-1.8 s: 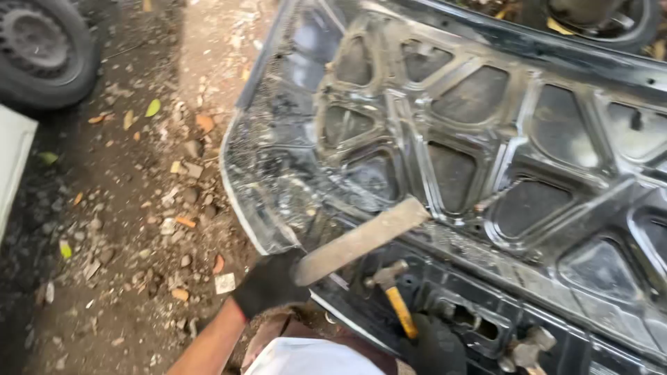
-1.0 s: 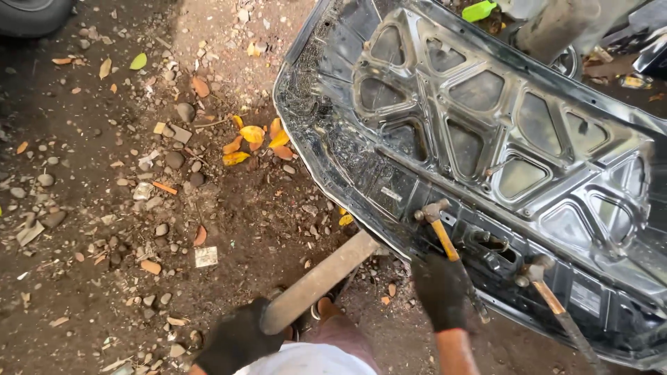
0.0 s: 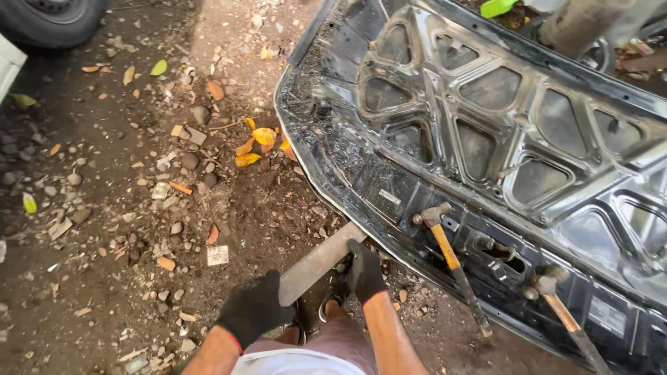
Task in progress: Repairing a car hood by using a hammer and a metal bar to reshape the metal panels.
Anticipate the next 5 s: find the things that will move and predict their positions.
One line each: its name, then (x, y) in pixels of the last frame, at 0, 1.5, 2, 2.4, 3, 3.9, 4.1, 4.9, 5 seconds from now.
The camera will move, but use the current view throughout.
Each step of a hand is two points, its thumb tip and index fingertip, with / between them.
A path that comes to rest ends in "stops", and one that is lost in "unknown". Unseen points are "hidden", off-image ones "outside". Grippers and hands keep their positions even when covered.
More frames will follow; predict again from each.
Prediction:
long flat metal bar: (300, 279) (313, 301) (319, 296) (314, 292) (324, 298) (289, 294) (277, 273) (292, 267) (292, 270)
hammer with yellow and black handle: (455, 269) (377, 253) (376, 246) (367, 249) (371, 261) (394, 268) (399, 281) (396, 242) (396, 240)
left hand: (289, 307)/(273, 284) (315, 334)/(299, 307) (319, 323)/(303, 302) (317, 321)/(303, 300) (314, 311)/(299, 293) (293, 314)/(279, 298) (278, 289)/(266, 275) (293, 290)/(278, 271) (292, 291)/(279, 268)
right hand: (350, 239)/(343, 249) (371, 240)/(379, 240) (371, 227)/(376, 224) (362, 235)/(371, 233) (371, 242)/(372, 226) (391, 252)/(398, 256) (389, 269)/(391, 276) (392, 243)/(392, 236) (392, 238)/(394, 242)

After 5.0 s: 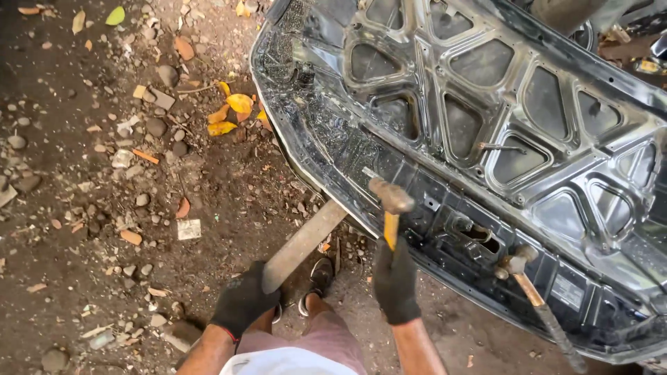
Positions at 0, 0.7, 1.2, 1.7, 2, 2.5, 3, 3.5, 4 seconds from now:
hammer with yellow and black handle: (390, 250) (395, 235) (372, 228) (383, 212) (372, 216) (384, 230) (411, 244) (375, 235) (388, 224)
left hand: (278, 290)/(265, 266) (280, 296)/(263, 270) (278, 299)/(265, 269) (284, 299)/(264, 278) (281, 298)/(259, 269) (282, 304)/(261, 280) (276, 296)/(259, 277) (276, 301)/(259, 279) (275, 303)/(259, 280)
right hand: (382, 244)/(382, 247) (385, 225)/(388, 232) (362, 225)/(370, 228) (373, 205)/(375, 210) (367, 213)/(373, 199) (374, 230)/(375, 235) (399, 234)/(396, 225) (366, 232)/(374, 232) (377, 217)/(385, 224)

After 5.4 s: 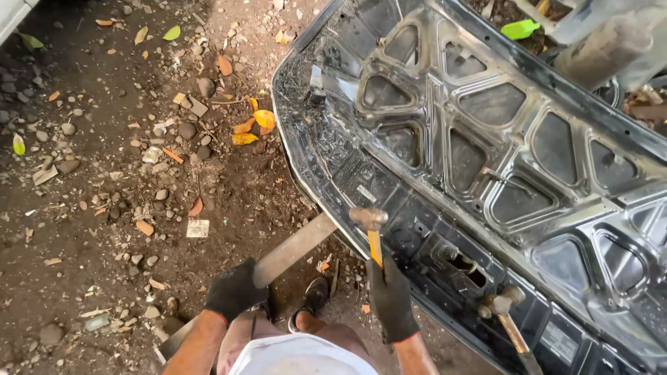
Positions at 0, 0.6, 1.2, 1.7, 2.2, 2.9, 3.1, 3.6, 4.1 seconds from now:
long flat metal bar: (267, 269) (273, 270) (281, 269) (274, 275) (277, 277) (273, 279) (275, 278) (281, 282) (284, 293)
hammer with yellow and black handle: (378, 269) (358, 238) (410, 261) (405, 223) (394, 221) (401, 211) (396, 210) (388, 246) (405, 209)
left hand: (268, 292)/(256, 270) (271, 293)/(261, 267) (277, 290)/(267, 269) (273, 300)/(261, 263) (277, 300)/(257, 269) (277, 297)/(257, 278) (276, 299)/(261, 279) (277, 298)/(264, 279) (275, 304)/(263, 276)
right hand: (372, 263)/(375, 268) (349, 236)/(357, 240) (402, 254)/(406, 264) (394, 219)/(401, 222) (387, 215)/(393, 218) (392, 202)/(397, 203) (391, 207)/(397, 209) (384, 242)/(389, 249) (394, 201)/(402, 205)

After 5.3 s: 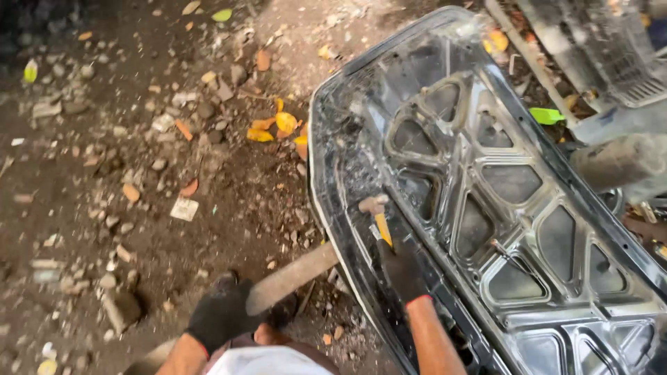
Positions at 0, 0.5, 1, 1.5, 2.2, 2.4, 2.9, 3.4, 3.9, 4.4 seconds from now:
long flat metal bar: (267, 292) (250, 270) (258, 270) (243, 269) (248, 257) (247, 255) (251, 253) (246, 226) (252, 228) (240, 240)
hammer with yellow and black handle: (391, 247) (414, 298) (406, 300) (406, 300) (406, 300) (406, 300) (406, 300) (406, 300) (406, 300) (397, 316)
left hand: (259, 309)/(252, 284) (237, 294)/(233, 265) (237, 294)/(233, 266) (220, 288)/(228, 237) (233, 281)/(232, 249) (232, 277)/(228, 253) (232, 271)/(231, 241) (228, 249)/(233, 219) (233, 257)/(236, 228) (233, 271)/(228, 245)
right hand: (380, 241)/(387, 242) (401, 288)/(414, 288) (297, 236)/(286, 241) (296, 230)/(289, 226) (298, 230)/(289, 236) (297, 230)/(289, 234) (302, 226)/(295, 228) (290, 202)/(288, 204) (297, 230)/(299, 230) (383, 305)/(395, 295)

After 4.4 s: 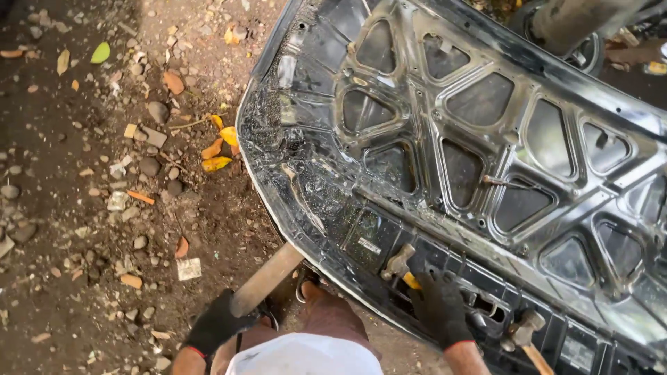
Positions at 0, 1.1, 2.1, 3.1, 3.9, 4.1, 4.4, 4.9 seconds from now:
long flat metal bar: (250, 294) (265, 319) (265, 304) (262, 302) (268, 310) (268, 312) (259, 317) (265, 296)
hammer with yellow and black handle: (429, 297) (378, 245) (375, 244) (370, 236) (361, 245) (362, 247) (367, 248) (372, 243)
left hand: (259, 327)/(241, 304) (265, 333)/(250, 312) (283, 318)/(262, 296) (295, 317)/(269, 293) (307, 292)/(288, 275) (306, 290)/(288, 275) (303, 294)/(283, 277) (307, 282)/(286, 258)
right hand: (412, 292)/(419, 277) (366, 235)/(371, 233) (361, 237)/(368, 235) (356, 227)/(359, 223) (346, 237)/(345, 227) (347, 242)/(354, 237) (350, 239)/(360, 237) (359, 239)/(365, 238)

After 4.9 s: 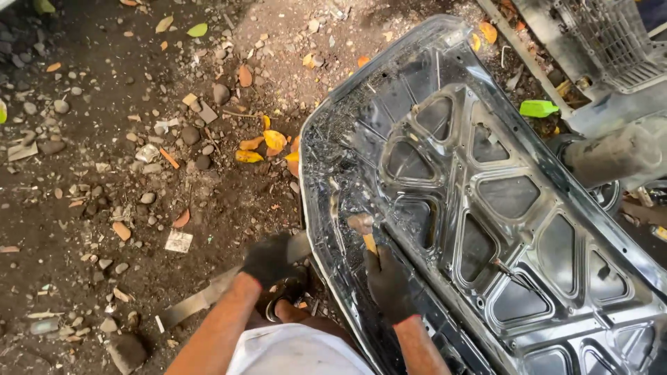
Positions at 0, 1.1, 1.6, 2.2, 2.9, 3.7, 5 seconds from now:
long flat metal bar: (255, 267) (254, 261) (254, 270) (256, 271) (254, 266) (255, 268) (273, 264)
hammer with yellow and black handle: (377, 262) (370, 253) (380, 250) (369, 257) (365, 266) (368, 275) (370, 258)
left hand: (299, 273)/(290, 244) (269, 276)/(259, 257) (266, 279)/(258, 262) (268, 276)/(261, 259) (270, 279)/(261, 263) (272, 282)/(264, 263) (283, 281)/(264, 250)
right hand: (367, 253)/(371, 256) (359, 241)/(365, 238) (367, 238)/(371, 230) (357, 248)/(362, 235) (353, 258)/(360, 258) (353, 259)/(353, 261) (360, 247)/(362, 252)

